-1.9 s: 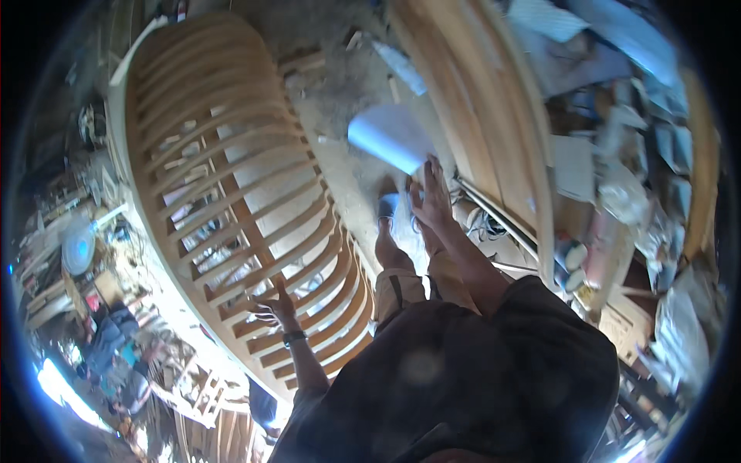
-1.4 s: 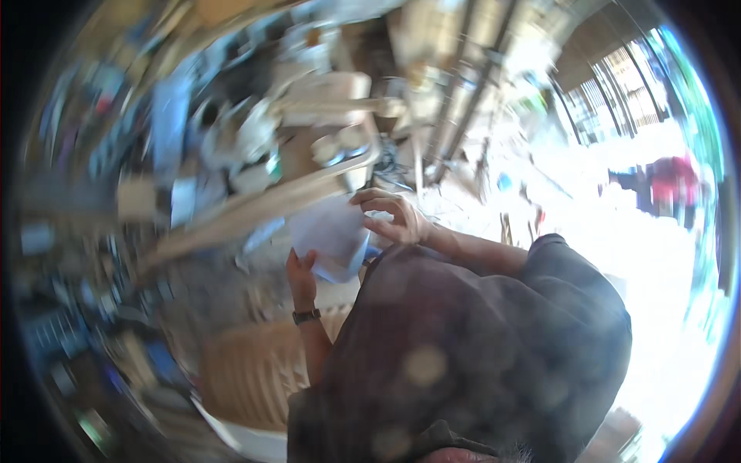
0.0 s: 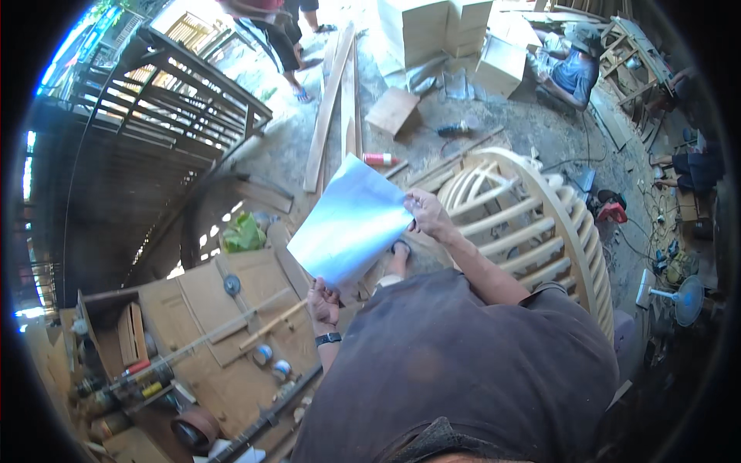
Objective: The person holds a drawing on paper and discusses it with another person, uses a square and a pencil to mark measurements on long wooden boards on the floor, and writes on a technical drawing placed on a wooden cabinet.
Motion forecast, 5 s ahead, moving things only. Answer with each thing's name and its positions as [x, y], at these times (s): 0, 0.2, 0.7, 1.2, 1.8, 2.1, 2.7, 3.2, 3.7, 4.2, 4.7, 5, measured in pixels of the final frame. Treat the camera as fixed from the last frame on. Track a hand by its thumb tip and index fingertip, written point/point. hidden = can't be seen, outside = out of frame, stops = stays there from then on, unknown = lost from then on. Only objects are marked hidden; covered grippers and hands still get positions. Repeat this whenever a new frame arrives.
white sheet of paper with drawing: [351, 221] [350, 188] [347, 86] [330, 66] outside stops
left hand: [319, 276]/[323, 269] [320, 225]/[322, 222] [297, 199]/[300, 202] [344, 228]/[350, 231] [340, 135]/[341, 141] [357, 124]/[352, 127] [361, 70]/[363, 76] [389, 53]/[385, 59] [398, 41]/[394, 48] [417, 51]/[406, 56] [441, 72]/[422, 75] [438, 73]/[424, 75]
right hand: [409, 203]/[404, 202] [395, 158]/[389, 159] [386, 67]/[382, 67] [365, 33]/[362, 35] [435, 60]/[439, 67] [510, 109]/[511, 117] [480, 81]/[479, 87] [516, 68]/[515, 74] [504, 60]/[507, 65] [487, 63]/[495, 70] [472, 79]/[488, 83] [471, 78]/[482, 81]

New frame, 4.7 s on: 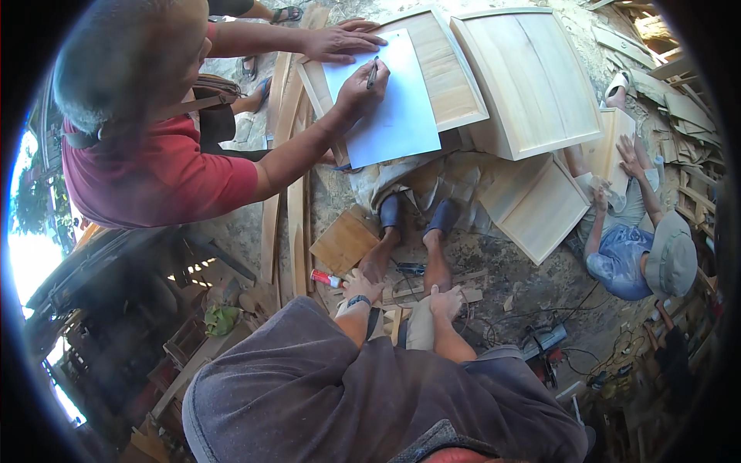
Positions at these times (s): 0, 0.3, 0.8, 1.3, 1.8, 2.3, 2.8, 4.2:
right hand: [434, 287]/[460, 287] [433, 287]/[451, 287] [426, 285]/[441, 286] stops

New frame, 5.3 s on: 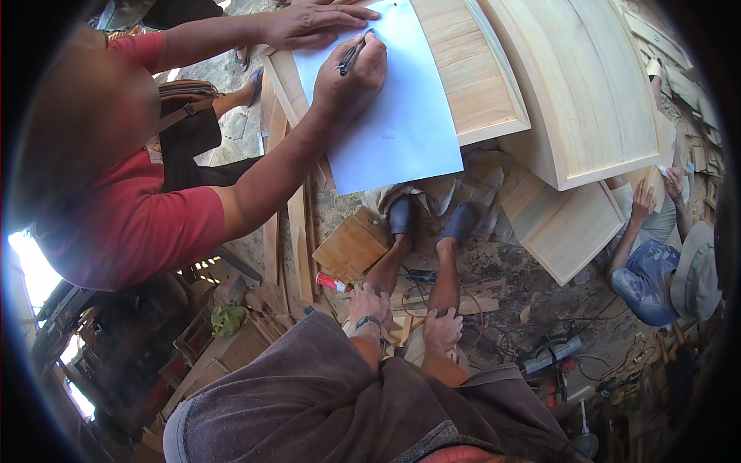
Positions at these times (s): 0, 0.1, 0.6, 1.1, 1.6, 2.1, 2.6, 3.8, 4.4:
right hand: [436, 312]/[451, 312] [436, 312]/[452, 312] [437, 311]/[452, 312] [436, 312]/[452, 313] [437, 312]/[452, 313] [437, 311]/[453, 312] [438, 311]/[452, 312] [448, 288]/[466, 278] [456, 55]/[463, 14]

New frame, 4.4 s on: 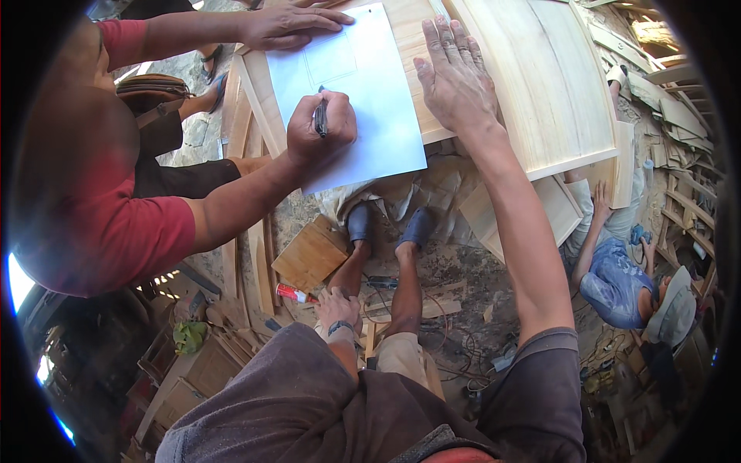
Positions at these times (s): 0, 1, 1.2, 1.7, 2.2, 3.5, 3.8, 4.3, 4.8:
right hand: [418, 59]/[427, 21] [405, 43]/[411, 9] [403, 42]/[410, 8] [405, 40]/[416, 10] [408, 297]/[431, 281] [397, 321]/[408, 317] stops

